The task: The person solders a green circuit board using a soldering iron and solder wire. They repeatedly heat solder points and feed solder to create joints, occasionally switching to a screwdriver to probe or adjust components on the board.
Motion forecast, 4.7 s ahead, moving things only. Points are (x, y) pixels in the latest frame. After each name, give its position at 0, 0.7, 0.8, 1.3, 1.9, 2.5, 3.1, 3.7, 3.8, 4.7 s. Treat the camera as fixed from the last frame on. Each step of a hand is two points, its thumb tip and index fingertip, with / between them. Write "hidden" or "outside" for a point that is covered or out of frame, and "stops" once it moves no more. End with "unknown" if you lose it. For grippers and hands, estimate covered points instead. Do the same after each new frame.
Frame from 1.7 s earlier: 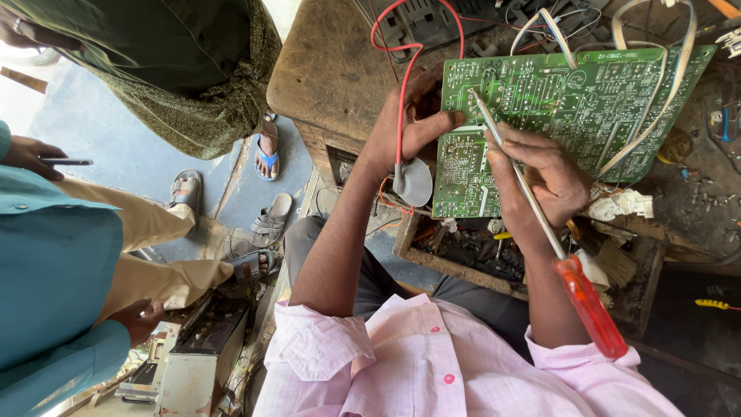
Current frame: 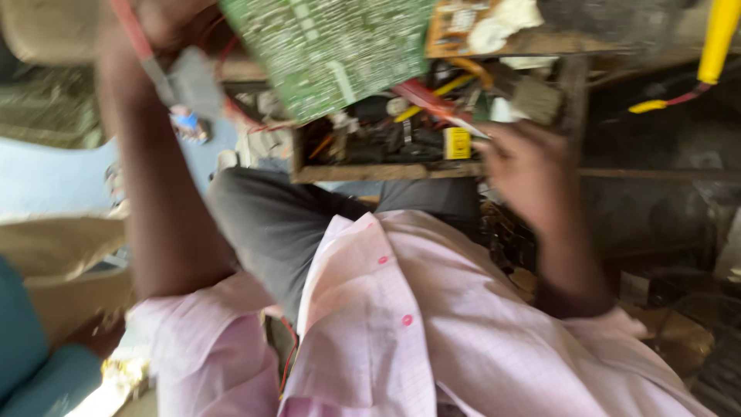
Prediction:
green circuit board: (330, 29) outside stops
long red-handled screwdriver: (446, 114) (374, 130) stops
blue spool of solder wire: hidden outside outside outside (581, 39) (364, 166) (301, 148) (297, 186) (264, 179) (47, 113)
left hand: outside outside (61, 28)/(73, 15) (134, 145)/outside outside (369, 196)/(344, 121) (323, 166)/(302, 123) (326, 189)/(306, 168) (294, 186)/(273, 165) (92, 82)/(36, 90)
right hand: (481, 148)/(484, 130) (540, 17)/outside (515, 10)/outside outside (584, 59)/(583, 43) (406, 147)/(400, 135) (340, 159)/(336, 144) (455, 162)/(450, 158) (561, 117)/(562, 112) unknown

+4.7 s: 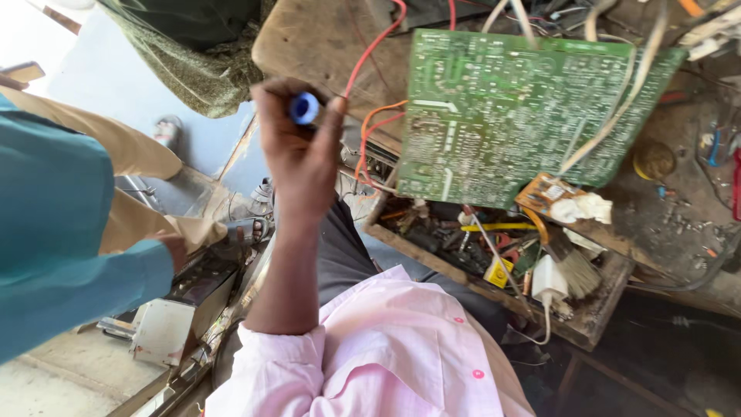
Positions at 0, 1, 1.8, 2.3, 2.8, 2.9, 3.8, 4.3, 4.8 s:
blue spool of solder wire: (304, 109) (431, 159) (443, 157) (447, 158) (449, 158) (448, 158) (442, 156) stops
yellow soldering iron: hidden (628, 225) (625, 226) (621, 224) (615, 223) (614, 223) (611, 220) stops
left hand: (342, 105)/(310, 93) (467, 141)/(435, 118) (479, 138)/(442, 103) (479, 139)/(445, 103) (480, 139)/(446, 102) (480, 139)/(445, 102) (477, 137)/(440, 101) stops

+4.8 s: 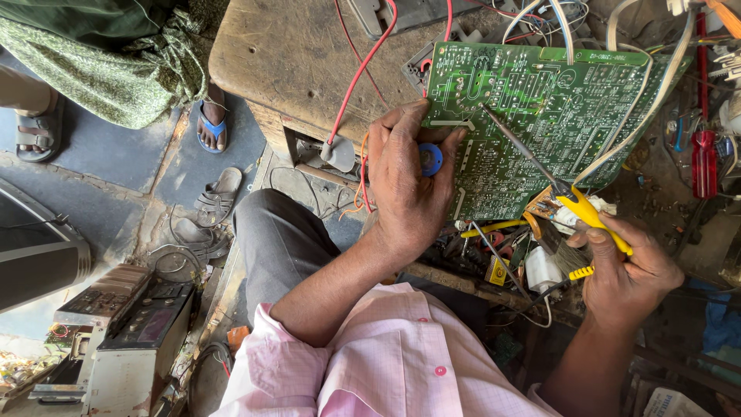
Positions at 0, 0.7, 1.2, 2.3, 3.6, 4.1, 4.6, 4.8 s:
blue spool of solder wire: (428, 159) (429, 153) (423, 141) (422, 136) (397, 148) (349, 159) (376, 158) (394, 162)
left hand: (460, 134)/(425, 102) (459, 130)/(425, 95) (452, 126)/(424, 78) (452, 122)/(421, 68) (435, 124)/(389, 82) (385, 131)/(344, 102) (410, 138)/(405, 128) (426, 139)/(420, 130)
right hand: (592, 227)/(598, 222) (592, 227)/(598, 221) (596, 222)/(601, 217) (592, 218)/(596, 214) (588, 220)/(593, 212) (593, 219)/(598, 212) (596, 235)/(601, 227) (580, 234)/(583, 226)

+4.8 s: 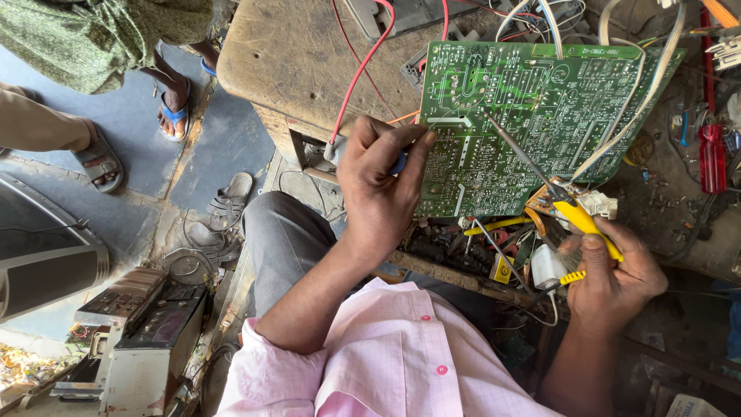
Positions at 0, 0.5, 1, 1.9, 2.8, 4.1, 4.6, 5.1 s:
blue spool of solder wire: (398, 162) (418, 159) (419, 160) (431, 159) (433, 157) (436, 157) stops
yellow soldering iron: (570, 207) (561, 207) (558, 207) (558, 205) (552, 209) stops
left hand: (430, 139)/(423, 130) (447, 138)/(441, 129) (446, 139)/(441, 129) (458, 137)/(453, 126) (459, 133)/(453, 125) stops
right hand: (589, 234)/(593, 225) (582, 232)/(587, 225) (579, 233)/(583, 225) (578, 233)/(583, 226) (569, 238)/(576, 229) stops

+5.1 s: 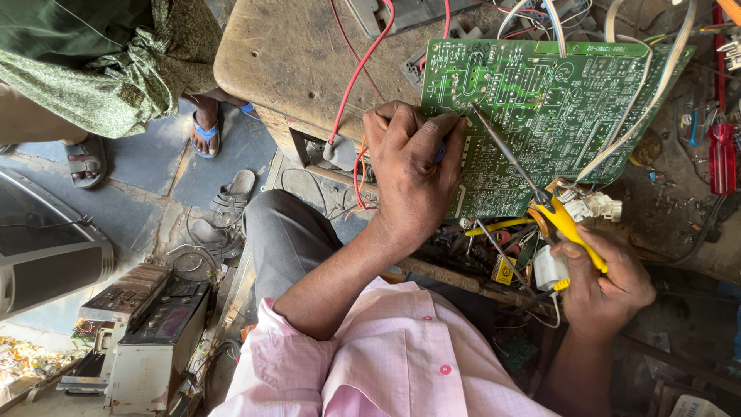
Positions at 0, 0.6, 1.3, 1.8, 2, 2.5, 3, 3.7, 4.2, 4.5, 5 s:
blue spool of solder wire: (440, 152) (443, 149) (446, 150) (445, 150) (444, 148) (446, 148) (446, 147) (427, 142) (353, 137) (361, 137) (371, 138)
yellow soldering iron: (552, 210) (578, 198) (541, 216) (541, 214) (542, 214) (540, 214) stops
left hand: (462, 126)/(456, 118) (466, 125)/(460, 116) (468, 122)/(462, 113) (466, 122)/(460, 113) (465, 123)/(460, 115) (464, 120)/(460, 112) (464, 121)/(460, 110) (456, 120)/(451, 111) (390, 114)/(388, 116) (393, 119)/(389, 112) (402, 122)/(398, 110)
right hand: (570, 241)/(579, 233) (607, 231)/(609, 218) (555, 248)/(566, 229) (557, 246)/(568, 231) (559, 246)/(568, 234) (556, 245)/(569, 231) (555, 245)/(567, 232) (555, 244)/(566, 231) (563, 241)/(568, 229) (561, 246)/(566, 233) (552, 251)/(562, 239)

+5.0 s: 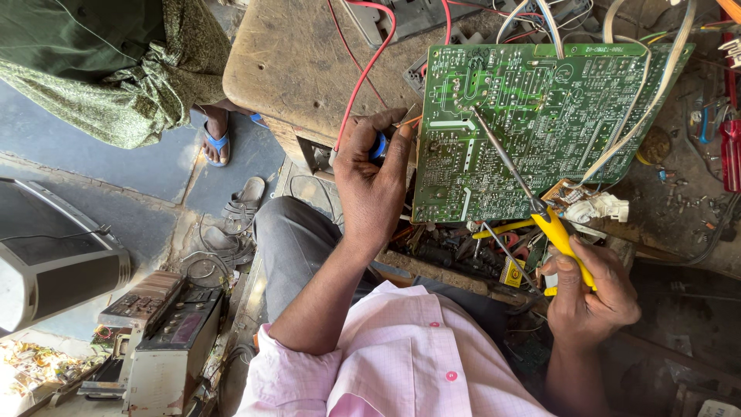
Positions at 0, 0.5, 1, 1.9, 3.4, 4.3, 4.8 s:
blue spool of solder wire: (377, 145) (376, 146) (376, 147) (373, 144) (393, 148) (418, 154) (417, 155)
left hand: (407, 128)/(403, 117) (406, 133)/(401, 116) (405, 135)/(400, 116) (402, 133)/(396, 129) (427, 132)/(413, 108) (448, 130)/(429, 99) (449, 129)/(428, 96)

